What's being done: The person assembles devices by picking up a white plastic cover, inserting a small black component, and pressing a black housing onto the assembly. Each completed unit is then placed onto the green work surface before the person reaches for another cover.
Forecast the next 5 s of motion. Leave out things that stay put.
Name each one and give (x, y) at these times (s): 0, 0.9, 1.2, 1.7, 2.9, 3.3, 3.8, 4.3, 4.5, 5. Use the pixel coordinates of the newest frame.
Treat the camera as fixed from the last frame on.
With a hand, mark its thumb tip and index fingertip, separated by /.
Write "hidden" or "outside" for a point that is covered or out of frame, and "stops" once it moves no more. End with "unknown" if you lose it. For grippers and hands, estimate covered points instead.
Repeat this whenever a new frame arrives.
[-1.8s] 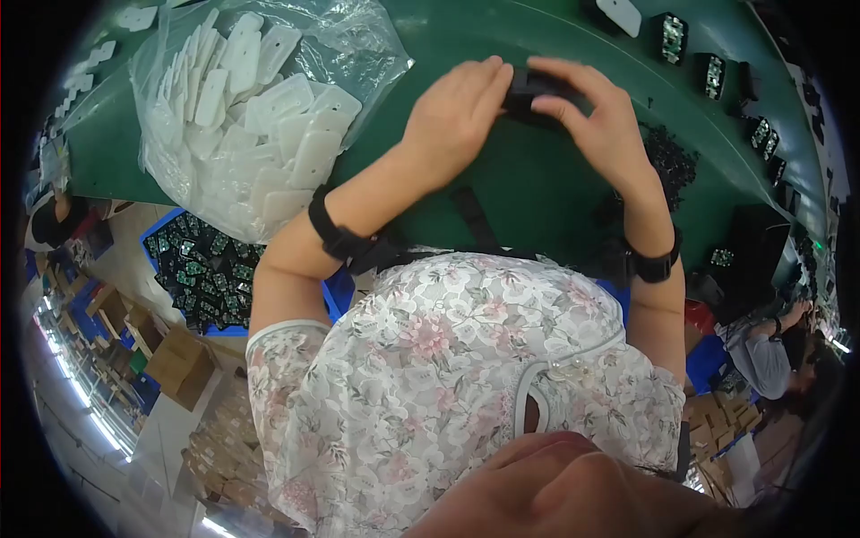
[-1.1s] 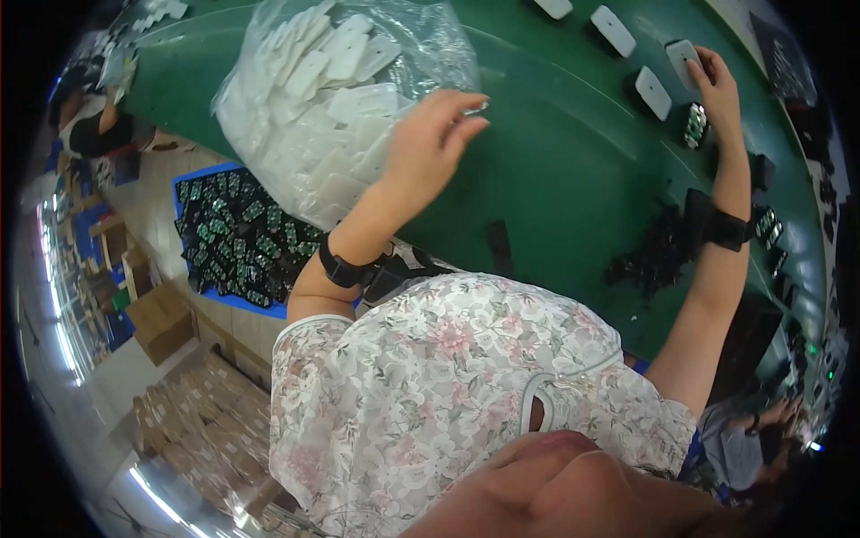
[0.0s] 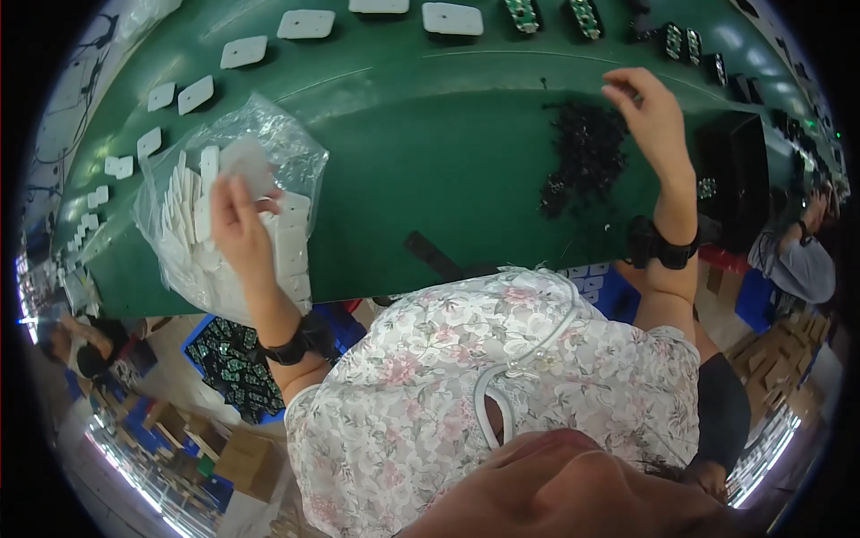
white plastic cover: (247, 167) (416, 128) (425, 124) (434, 133) (467, 118) (474, 112) (456, 123) (448, 144) (397, 134) (396, 135)
black housing with circuit board: (521, 13) (521, 13) (521, 13) (521, 13) (521, 13) (521, 13) (521, 13) (521, 13) (521, 13) (493, 21)
small black pin: hidden hidden hidden hidden (465, 112) (463, 118) (452, 130) (440, 143) (393, 131) (394, 131)
left hand: (236, 177)/(244, 160) (411, 133)/(410, 122) (418, 131)/(415, 120) (439, 141)/(439, 105) (463, 126)/(464, 105) (459, 126)/(464, 111) (443, 132)/(449, 129) (410, 136)/(416, 112) (374, 120)/(380, 113) (406, 139)/(375, 103)
right hand: (610, 89)/(612, 77) (557, 83)/(564, 73) (553, 94)/(558, 90) (555, 92)/(551, 83) (487, 116)/(494, 112) (478, 120)/(487, 119) (465, 130)/(490, 108) (459, 147)/(471, 130) (484, 35)/(507, 8) (490, 29)/(488, 2)

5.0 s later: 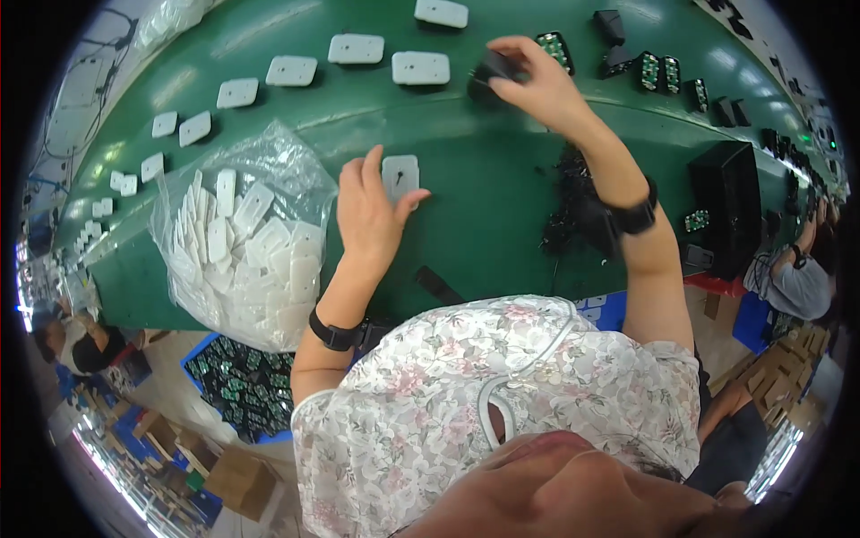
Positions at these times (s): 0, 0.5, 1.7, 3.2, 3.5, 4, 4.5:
white plastic cover: (400, 180) (426, 179) (441, 159) (454, 54) stops
black housing with circuit board: (497, 74) (462, 159) (436, 144) (457, 65) hidden hidden hidden
white plastic cover: hidden hidden hidden hidden (299, 178) (455, 176) (496, 182)
left hand: (411, 184)/(383, 149) (412, 195)/(406, 152) (423, 167)/(414, 153) (233, 217)/(226, 204) (285, 190)/(275, 187) (446, 176)/(451, 164) (486, 170)/(485, 160)
right hand: (491, 80)/(489, 52) (487, 172)/(469, 140) (454, 178)/(445, 122) (568, 86)/(570, 75) (544, 134)/(551, 127) (512, 148)/(511, 138) (510, 160)/(511, 149)

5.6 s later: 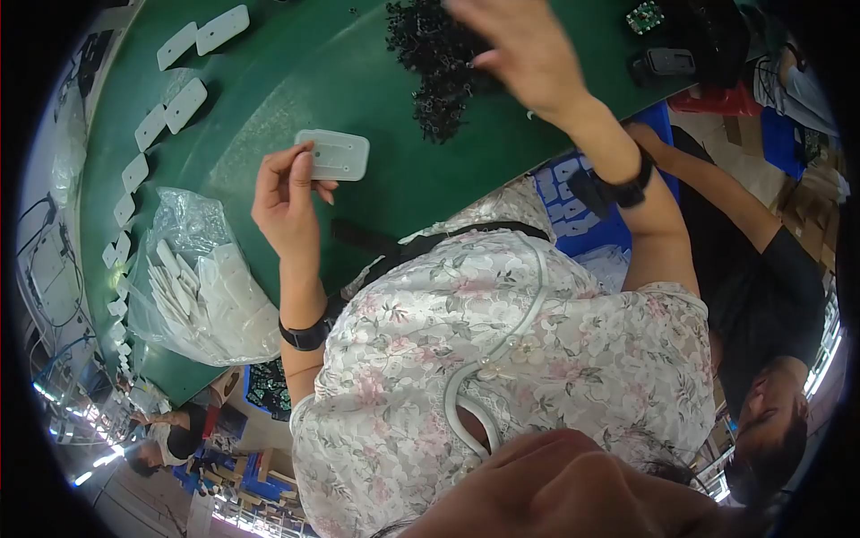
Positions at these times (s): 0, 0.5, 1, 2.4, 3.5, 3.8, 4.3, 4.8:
white plastic cover: (332, 155) (479, 106) (325, 163) (330, 139) (298, 111) (322, 108) (299, 126) (298, 122)
black housing with circuit board: outside outside outside outside outside outside outside (314, 27)
small black pin: hidden hidden (285, 145) hidden (296, 120) (292, 123) stops
pile of small black pins: (437, 56) (461, 35) outside stops
left hand: (304, 152)/(310, 144) (474, 88)/(473, 89) (287, 149)/(299, 144) (295, 113)/(305, 110) (288, 126)/(291, 122) (303, 126)/(306, 121) (265, 125)/(268, 114) (314, 121)/(265, 123)
right hand: (495, 56)/(483, 1) (524, 2)/outside (471, 181)/(425, 164) (308, 108)/(311, 100) (317, 110)/(319, 90) (326, 116)/(331, 97) outside (346, 20)/outside

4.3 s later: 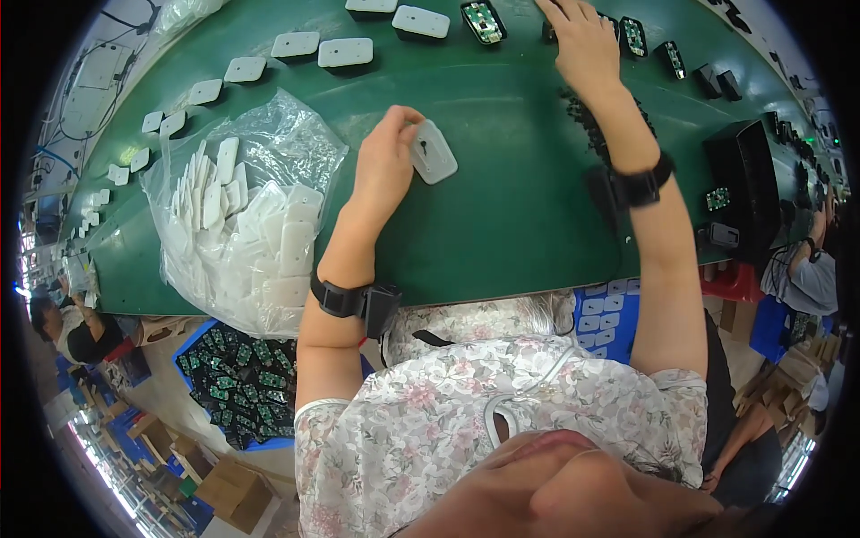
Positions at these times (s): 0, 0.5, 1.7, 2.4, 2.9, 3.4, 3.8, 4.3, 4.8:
white plastic cover: (430, 151) (427, 156) hidden (394, 152) (398, 75) (429, 36) (406, 39) stops
black housing with circuit board: (556, 27) (508, 91) (410, 180) (426, 151) (417, 80) (441, 48) (412, 51) stops
left hand: (412, 129)/(418, 123) (448, 155)/(414, 128) (389, 198)/(415, 161) (450, 140)/(459, 145) (423, 110)/(412, 107) (430, 117)/(427, 115) (328, 176)/(327, 161) (218, 169)/(217, 163) (244, 148)/(229, 149)
right hand: (554, 21)/outside (520, 101)/(521, 68) (455, 179)/(424, 156) (466, 132)/(461, 105) (450, 44)/(455, 38) (471, 18)/(475, 13) (510, 10)/(517, 4) (542, 37)/(546, 33) (508, 49)/(509, 41)

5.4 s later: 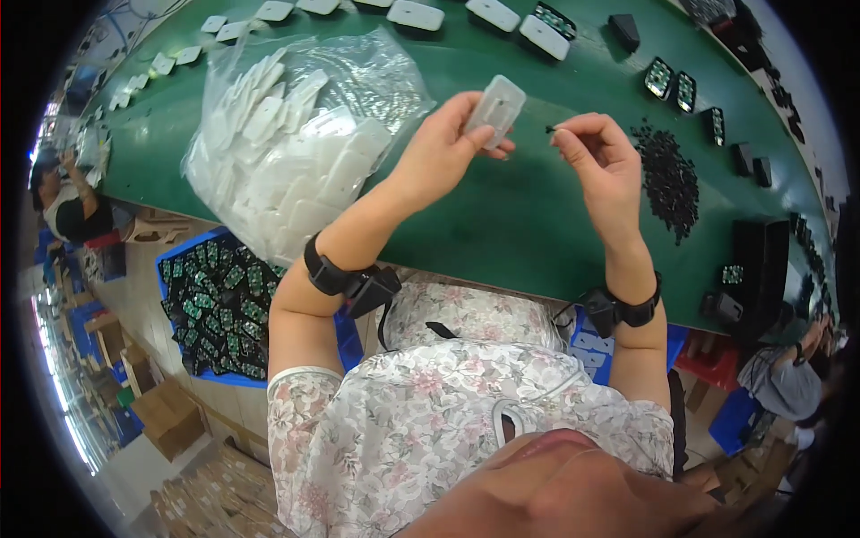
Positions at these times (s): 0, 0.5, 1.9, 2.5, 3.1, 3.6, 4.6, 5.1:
white plastic cover: (494, 112) (535, 141) (540, 128) (546, 138) (503, 140) (519, 150) stops
black housing with circuit board: (554, 20) (554, 20) hidden hidden (538, 5) (553, 10) (569, 140) (515, 153)
small black pin: (551, 129) (539, 136) hidden hidden (498, 131) (518, 144) (520, 150) hidden
left hand: (493, 120)/(504, 106) (523, 132)/(525, 136) (529, 137)/(526, 138) (533, 136)/(529, 138) (489, 105)/(489, 104) (511, 119)/(510, 117) (487, 158)/(516, 118) (459, 160)/(502, 135)
right hand: (563, 132)/(564, 128) (551, 142)/(557, 135) (536, 140)/(543, 144) (539, 145)/(558, 138) outside (556, 3)/outside (577, 162)/(582, 134) (535, 172)/(521, 140)

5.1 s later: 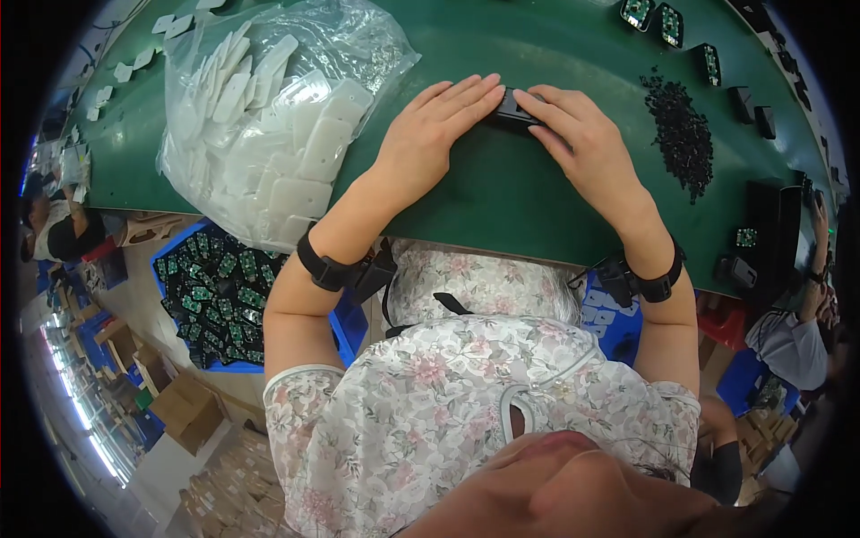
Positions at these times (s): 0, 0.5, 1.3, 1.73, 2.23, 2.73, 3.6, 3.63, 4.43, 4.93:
white plastic cover: (520, 104) (523, 101) (530, 23) outside outside outside stops
black housing with circuit board: (517, 108) (524, 85) (532, 43) outside outside outside stops
white plastic cover: hidden hidden hidden hidden hidden (297, 33) (528, 85) (528, 85) (532, 92) (531, 92)
left hand: (453, 119)/(500, 90) (504, 107)/(500, 74) (549, 64)/(542, 70) (338, 103)/(330, 78) (289, 55)/(283, 38) (299, 40)/(294, 16) (522, 82)/(524, 63) (521, 82)/(523, 63) (527, 90)/(526, 68) (525, 88)/(539, 74)
right hand: (539, 128)/(522, 94) (546, 105)/(546, 63) (557, 29)/(555, 9) outside outside (653, 80)/(657, 76) (642, 89)/(650, 86) (646, 93)/(654, 90) (627, 45)/(640, 50) (612, 35)/(620, 37)

